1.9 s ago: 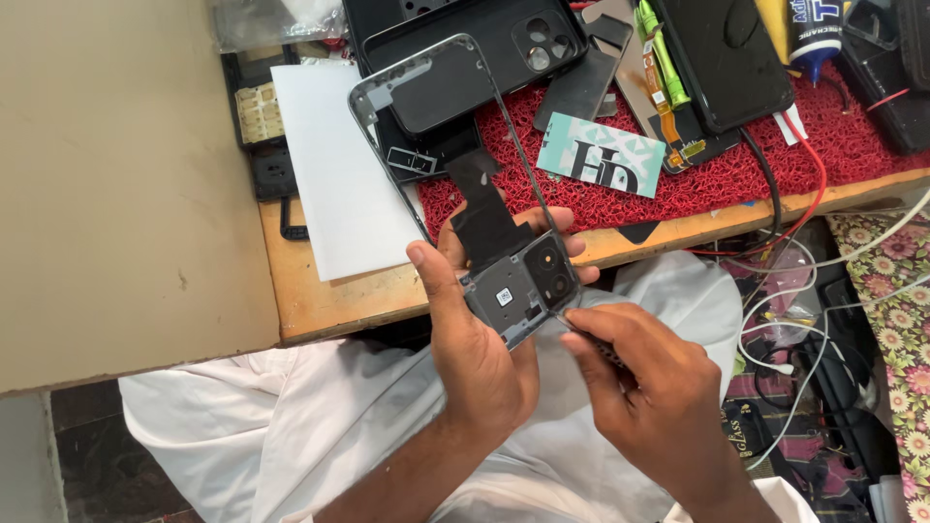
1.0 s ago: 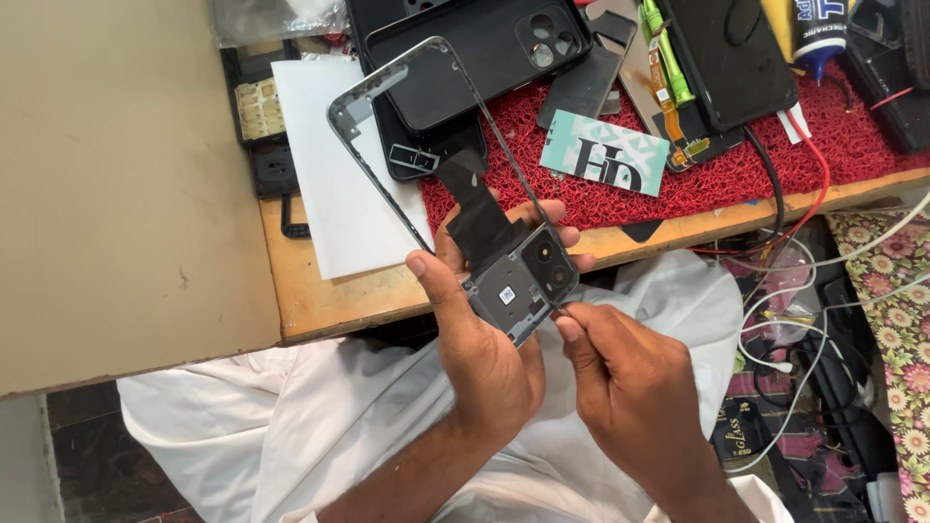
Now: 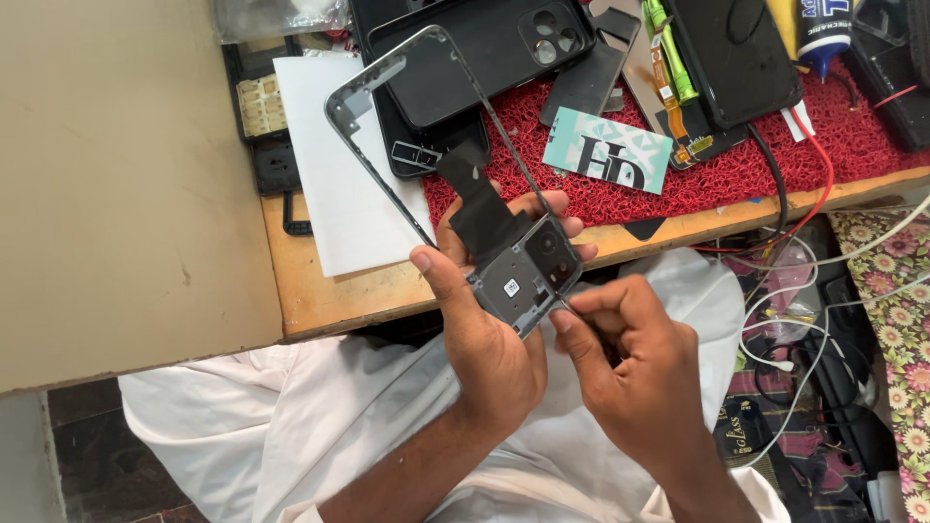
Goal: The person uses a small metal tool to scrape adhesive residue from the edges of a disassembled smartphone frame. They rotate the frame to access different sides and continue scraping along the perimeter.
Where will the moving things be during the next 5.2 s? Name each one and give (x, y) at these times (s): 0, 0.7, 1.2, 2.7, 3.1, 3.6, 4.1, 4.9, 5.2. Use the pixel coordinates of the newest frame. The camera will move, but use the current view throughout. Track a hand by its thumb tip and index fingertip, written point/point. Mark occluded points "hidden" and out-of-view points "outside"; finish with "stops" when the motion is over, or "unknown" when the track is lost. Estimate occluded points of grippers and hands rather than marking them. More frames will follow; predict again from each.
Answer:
thin metal scraping tool: (597, 331) (598, 333) (603, 331) (607, 348) (598, 345) (602, 346) (589, 353) (596, 350) (600, 337)
left hand: (414, 256)/(501, 201) (413, 260)/(513, 195) (408, 263)/(494, 195) (409, 248)/(503, 189) (416, 249)/(516, 202) (418, 252)/(525, 197) (417, 251)/(525, 199) (416, 250)/(515, 204) (417, 251)/(512, 195)

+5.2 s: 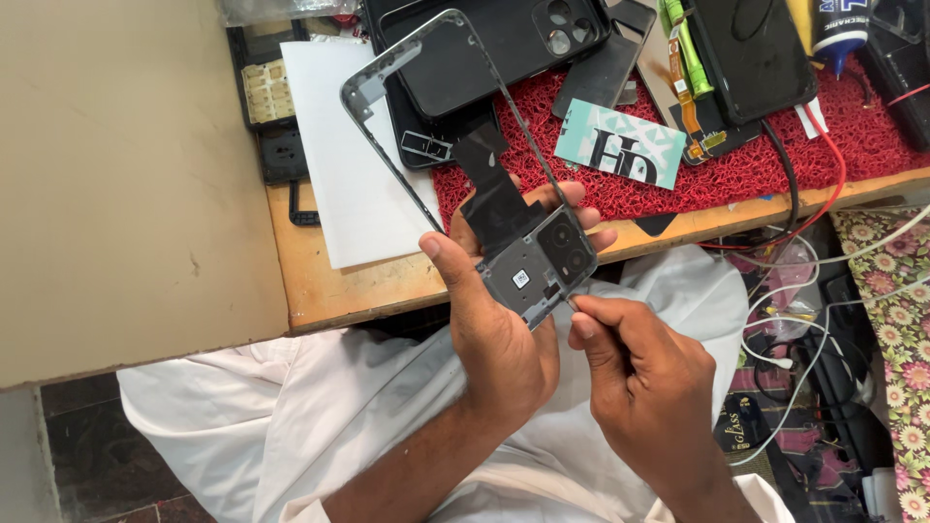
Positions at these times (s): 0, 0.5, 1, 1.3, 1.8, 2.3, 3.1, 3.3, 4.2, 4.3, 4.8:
gray smartphone frame: (475, 174) (469, 173) (479, 175) (474, 176) (474, 175) (520, 185) (542, 191) (548, 195) (534, 189) (532, 188) (512, 183)
thin metal scraping tool: (606, 333) (614, 323) (617, 338) (606, 339) (609, 336) (616, 326) (601, 339) (609, 335) (617, 358) (620, 351) (609, 351)
left hand: (425, 244)/(520, 188) (423, 243)/(513, 182) (424, 244)/(522, 189) (424, 244)/(520, 186) (423, 248)/(519, 187) (448, 200)/(540, 180) (468, 204)/(566, 198) (478, 202)/(567, 195) (469, 208)/(560, 192) (465, 209)/(557, 196) (447, 215)/(537, 188)
right hand: (576, 317)/(582, 301) (583, 307)/(591, 288) (576, 319)/(594, 309) (569, 323)/(589, 308) (577, 321)/(578, 304) (597, 326)/(598, 298) (591, 341)/(585, 316) (589, 333)/(600, 306) (580, 346)/(590, 329) stops

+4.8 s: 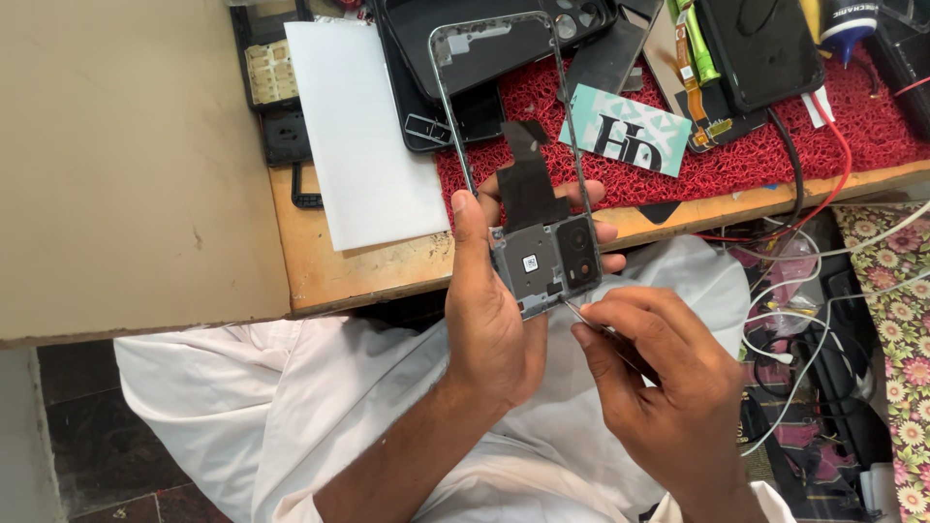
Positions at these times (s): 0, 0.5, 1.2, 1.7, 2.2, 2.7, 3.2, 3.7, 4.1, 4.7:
gray smartphone frame: (516, 170) (520, 172) (527, 172) (527, 169) (524, 172) (522, 167) (521, 168) (535, 175) (539, 179) (528, 171)
left hand: (449, 201)/(540, 175) (454, 199)/(548, 181) (463, 200)/(547, 180) (463, 201)/(549, 180) (464, 212)/(545, 180) (457, 217)/(548, 177) (457, 217)/(545, 181) (466, 212)/(557, 181) (473, 213)/(558, 191) (468, 216)/(553, 181)

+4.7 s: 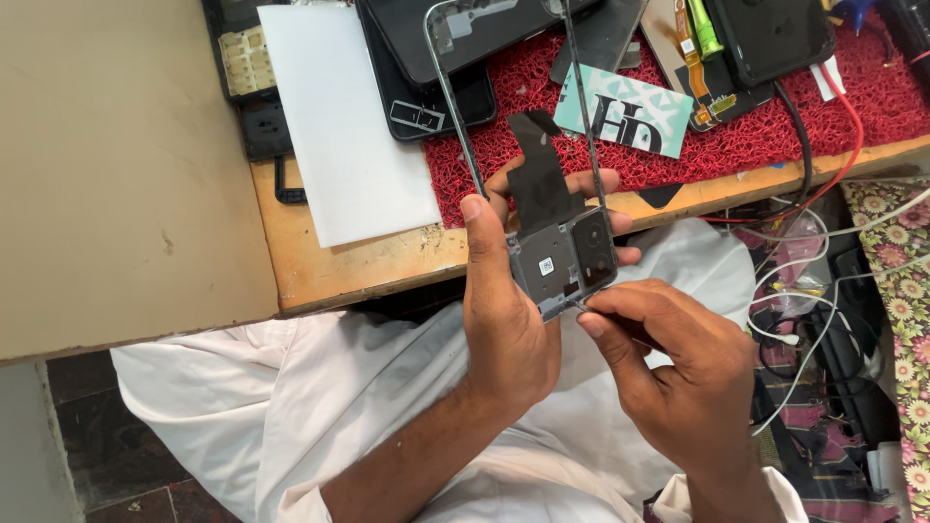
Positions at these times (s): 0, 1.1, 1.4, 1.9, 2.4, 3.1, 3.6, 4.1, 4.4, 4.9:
thin metal scraping tool: (622, 327) (611, 330) (616, 326) (625, 327) (618, 324) (622, 332) (622, 329) (620, 329) (625, 322) (652, 295)
left hand: (461, 207)/(548, 166) (450, 207)/(537, 164) (449, 208)/(536, 159) (444, 205)/(540, 159) (445, 210)/(534, 169) (452, 210)/(540, 158) (449, 211)/(535, 157) (452, 212)/(539, 158) (448, 206)/(537, 154) (447, 186)/(554, 180)
right hand: (584, 315)/(597, 301) (574, 312)/(592, 302) (582, 312)/(595, 293) (582, 309)/(610, 298) (585, 311)/(601, 297) (579, 308)/(593, 299) (581, 307)/(600, 301) (580, 305)/(594, 297) (591, 310)/(595, 299) (626, 287)/(643, 273)

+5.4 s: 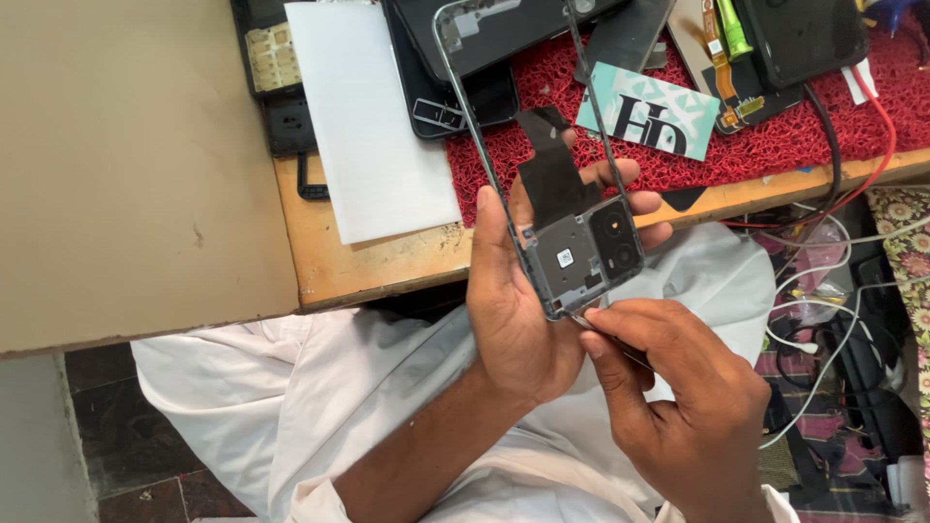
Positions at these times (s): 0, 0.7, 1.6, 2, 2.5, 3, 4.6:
gray smartphone frame: (542, 153) (562, 162) (577, 183) (569, 180) (548, 156) (549, 193) (535, 125)
thin metal scraping tool: (618, 343) (648, 338) (624, 350) (614, 346) (642, 376) (607, 332) hidden
left hand: (477, 195)/(573, 162) (505, 195)/(579, 149) (514, 196)/(599, 163) (510, 198)/(582, 162) (486, 202)/(559, 143) (475, 188)/(549, 145) (524, 217)/(522, 211)
right hand: (588, 334)/(600, 312) (606, 320)/(627, 302) (600, 335)/(611, 320) (592, 349)/(592, 324) (603, 360)/(619, 339) (595, 336)/(593, 315) (529, 258)/(508, 254)

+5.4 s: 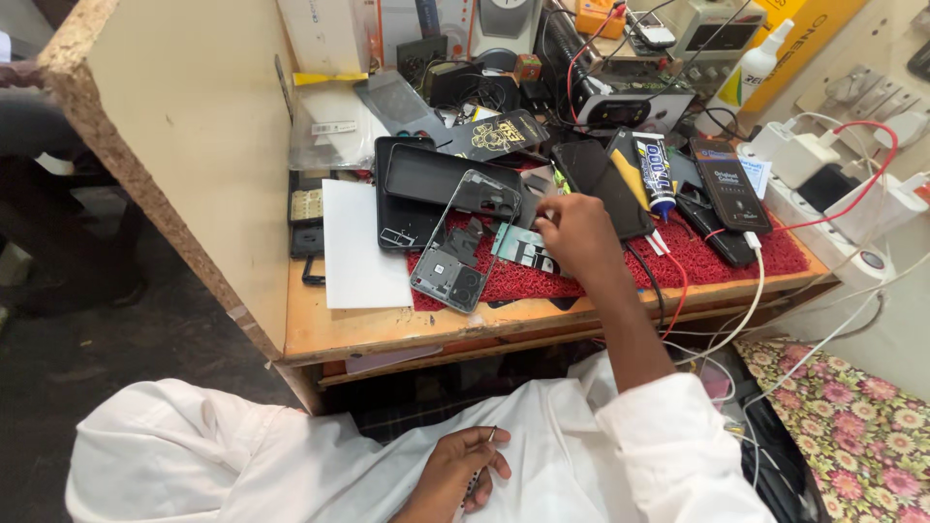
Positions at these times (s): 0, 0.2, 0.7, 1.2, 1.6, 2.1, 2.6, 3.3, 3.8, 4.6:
thin metal scraping tool: (478, 472) (477, 472) (472, 445) (483, 479) (479, 477) (466, 455) (471, 487) (456, 457) (487, 458) (461, 438)
small razor blade: hidden hidden (570, 188) (510, 434) (506, 442) (568, 375) (513, 441) (489, 363) (505, 438) (560, 234)
left hand: (496, 443)/(512, 437) (494, 449)/(509, 441) (484, 434)/(499, 416) (512, 464)/(521, 425) (505, 464)/(524, 447) (490, 448)/(507, 456) (504, 472)/(507, 437) (487, 455)/(506, 469) (500, 466)/(517, 443) (474, 436)/(494, 420)
right hand: (531, 214)/(532, 199) (523, 221)/(524, 198) (572, 196)/(572, 186) (525, 448)/(519, 442) (517, 458)/(513, 453) (560, 407)/(564, 404) (531, 466)/(519, 456) (513, 349)/(508, 344) (530, 443)/(520, 429) (565, 237)/(567, 226)

